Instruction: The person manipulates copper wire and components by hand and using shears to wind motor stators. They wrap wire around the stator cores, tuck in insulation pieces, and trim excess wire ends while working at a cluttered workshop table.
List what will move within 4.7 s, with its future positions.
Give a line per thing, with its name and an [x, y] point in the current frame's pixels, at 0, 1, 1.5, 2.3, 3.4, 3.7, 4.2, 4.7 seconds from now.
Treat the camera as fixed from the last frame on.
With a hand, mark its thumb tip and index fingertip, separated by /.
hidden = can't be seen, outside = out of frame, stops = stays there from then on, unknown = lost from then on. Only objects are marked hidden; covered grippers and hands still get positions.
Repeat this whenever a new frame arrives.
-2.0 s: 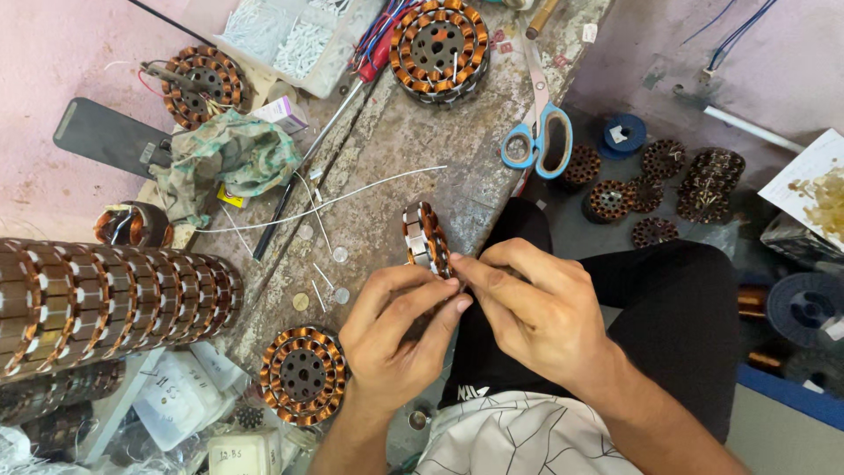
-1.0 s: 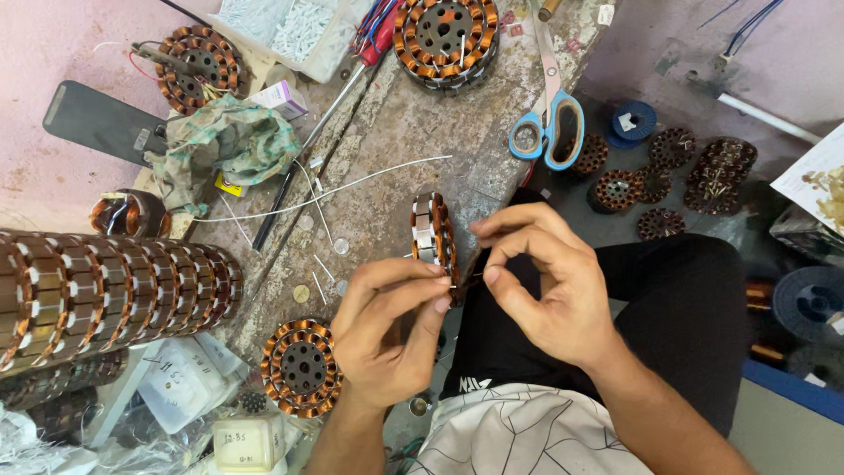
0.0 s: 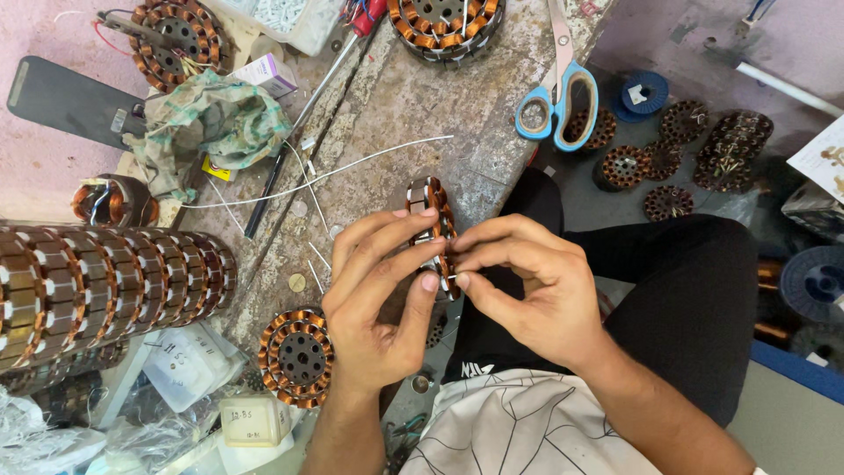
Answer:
left hand: [433, 269]/[437, 242] [431, 273]/[433, 242] [432, 274]/[435, 243] [430, 273]/[432, 242] [358, 315]/[349, 307] [398, 324]/[382, 307] [421, 296]/[412, 290] [417, 297]/[407, 293]
right hand: [465, 281]/[463, 265] [478, 279]/[477, 268] [473, 289]/[470, 256] [471, 275]/[476, 261] [443, 307]/[453, 244] [447, 304]/[470, 264] [449, 311]/[473, 273] [449, 308]/[463, 275]

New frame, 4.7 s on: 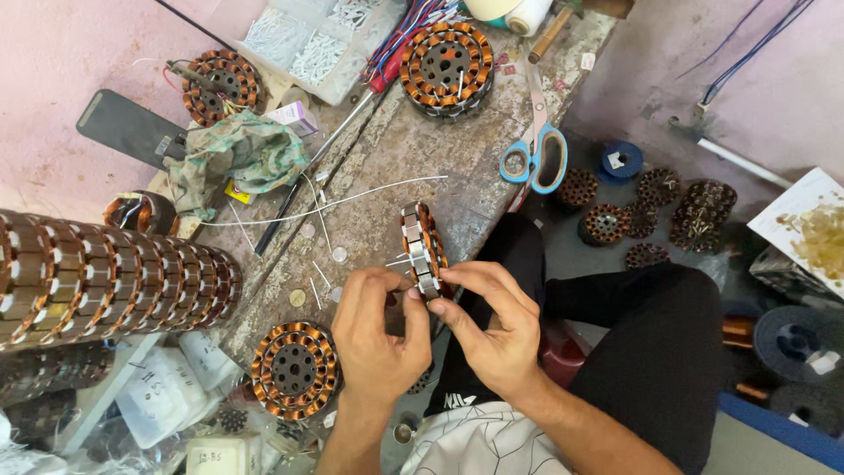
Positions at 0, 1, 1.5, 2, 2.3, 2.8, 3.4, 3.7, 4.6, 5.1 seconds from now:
copper-wound motor stator: [423, 251] [370, 252] [363, 255] [380, 247] [381, 250] [377, 247] stops
left hand: [409, 292]/[402, 285] [369, 276]/[326, 240] [377, 283]/[370, 271] [390, 280]/[390, 269] [389, 276]/[391, 267] [392, 274]/[389, 269] [386, 284]/[386, 272] [385, 282]/[384, 271] [385, 276]/[383, 271] [385, 275]/[382, 270]
right hand: [436, 307]/[450, 277] [380, 281]/[414, 235] [400, 294]/[370, 292] [400, 275]/[384, 271] [398, 274]/[381, 271] [398, 253]/[381, 255] [403, 278]/[372, 270] [412, 276]/[381, 265] [411, 261]/[386, 260] [410, 266]/[385, 264]

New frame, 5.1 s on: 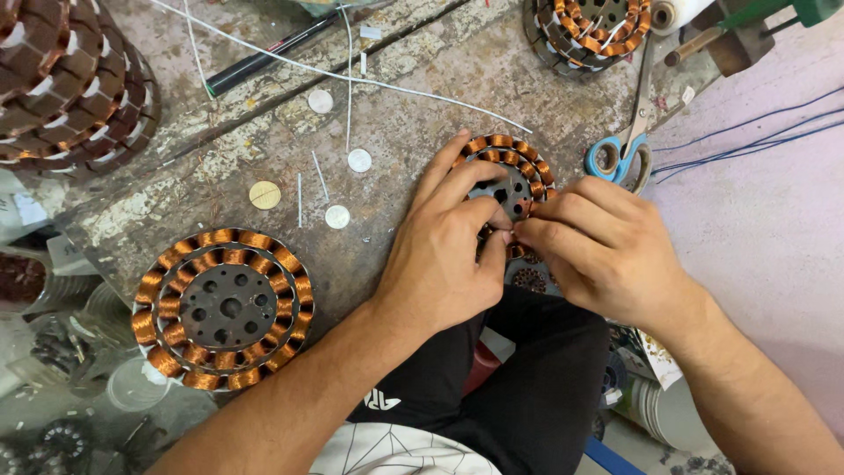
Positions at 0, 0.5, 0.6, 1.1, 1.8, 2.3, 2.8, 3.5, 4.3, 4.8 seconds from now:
left hand: [495, 237]/[498, 229] [495, 244]/[499, 234] [495, 241]/[500, 233] [498, 242]/[506, 228] [500, 241]/[503, 234] [498, 243]/[504, 236] [498, 245]/[504, 234] [497, 247]/[505, 237] [534, 267]/[574, 215] [547, 256]/[551, 246]
right hand: [537, 241]/[525, 228] [549, 250]/[517, 229] [542, 246]/[519, 228] [539, 235]/[539, 221] [533, 228]/[534, 212] [539, 240]/[542, 223] [533, 261]/[537, 247] [536, 256]/[540, 240] [565, 264]/[569, 246] [586, 254]/[588, 242]

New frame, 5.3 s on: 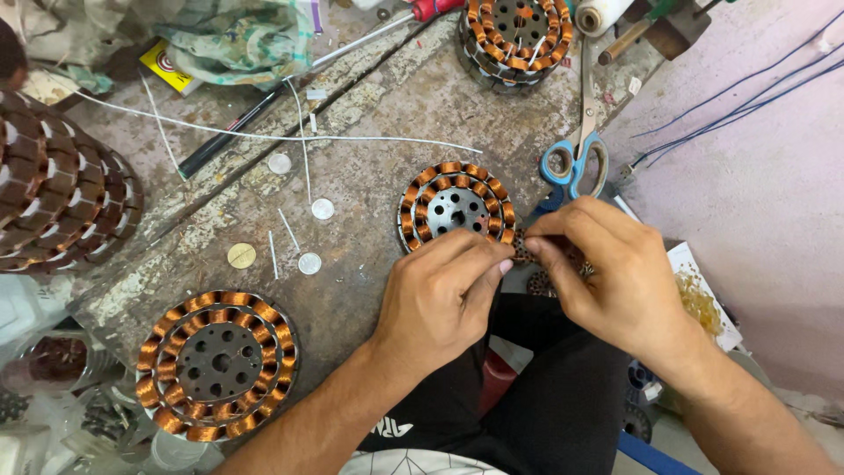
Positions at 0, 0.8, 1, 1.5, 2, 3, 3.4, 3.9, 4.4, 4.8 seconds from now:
copper-wound motor stator: [456, 216] [456, 216] [456, 216] [463, 225] [455, 196] [515, 12] [514, 16] [523, 24] stops
copper-wound motor stator: [218, 364] [218, 364] [218, 364] [218, 364] [218, 364] [218, 364] [218, 364] [256, 380] [431, 284] [465, 240]
left hand: [503, 266]/[509, 251] [507, 268]/[514, 255] [508, 267]/[514, 256] [453, 249]/[436, 186] [454, 249]/[445, 216] [456, 265]/[467, 245] [466, 267]/[484, 250] [336, 396]/[222, 268] [473, 344]/[300, 182] [480, 259]/[451, 155]
right hand: [536, 249]/[537, 236] [530, 264]/[535, 252] [536, 265]/[542, 253] [529, 249]/[545, 200] [449, 247]/[468, 122] [513, 68]/outside [510, 76]/outside [508, 289]/[555, 213] [492, 323]/[503, 258] [447, 314]/[461, 229]

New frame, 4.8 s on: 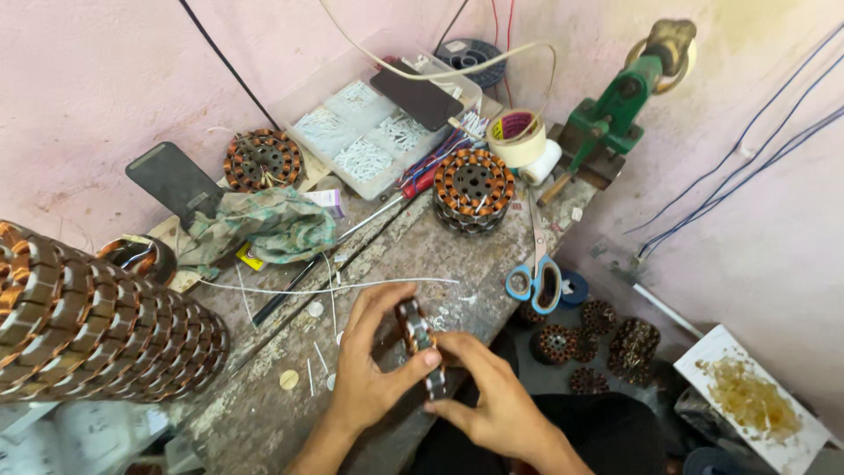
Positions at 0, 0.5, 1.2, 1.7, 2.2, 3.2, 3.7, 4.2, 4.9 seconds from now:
copper-wound motor stator: [421, 346] [395, 330] [386, 330] [383, 323] [402, 340] [414, 311] [386, 296] [371, 302] [388, 309]
left hand: [438, 359]/[410, 287] [437, 357]/[423, 306] [422, 330]/[428, 312] [428, 350]/[410, 297] [428, 366]/[409, 302] [396, 365]/[393, 332] [413, 347]/[394, 327] [391, 330]/[389, 328] [360, 305]/[358, 292]
right hand: [426, 406]/[428, 337] [369, 95]/[351, 84] [367, 87]/[361, 82] [371, 151]/[370, 145] [461, 271]/[463, 245] [460, 321]/[459, 305] [419, 285]/[419, 264] [387, 290]/[376, 268] [402, 380]/[374, 260]

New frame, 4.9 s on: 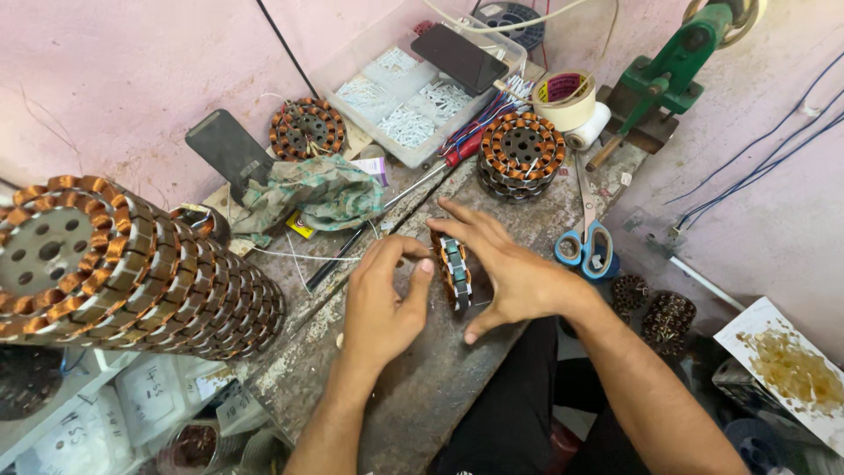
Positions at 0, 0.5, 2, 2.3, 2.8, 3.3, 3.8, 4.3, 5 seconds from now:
copper-wound motor stator: [452, 268] [479, 281] [476, 266] [458, 278] [449, 262] [458, 261] [467, 264] [477, 273] [498, 269]
left hand: [423, 265]/[420, 253] [458, 297]/[455, 290] [418, 278]/[422, 281] [433, 282]/[448, 243] [450, 267]/[439, 243] [441, 266]/[428, 251] [447, 270]/[435, 253] [449, 270]/[450, 259] [409, 252]/[410, 252]
right hand: [464, 339]/[434, 222] [482, 330]/[466, 229] [463, 285]/[461, 270] [462, 290]/[463, 276] [474, 278]/[480, 261] [479, 269]/[483, 261] [483, 269]/[488, 256] [498, 278]/[504, 256] [488, 305]/[514, 241]

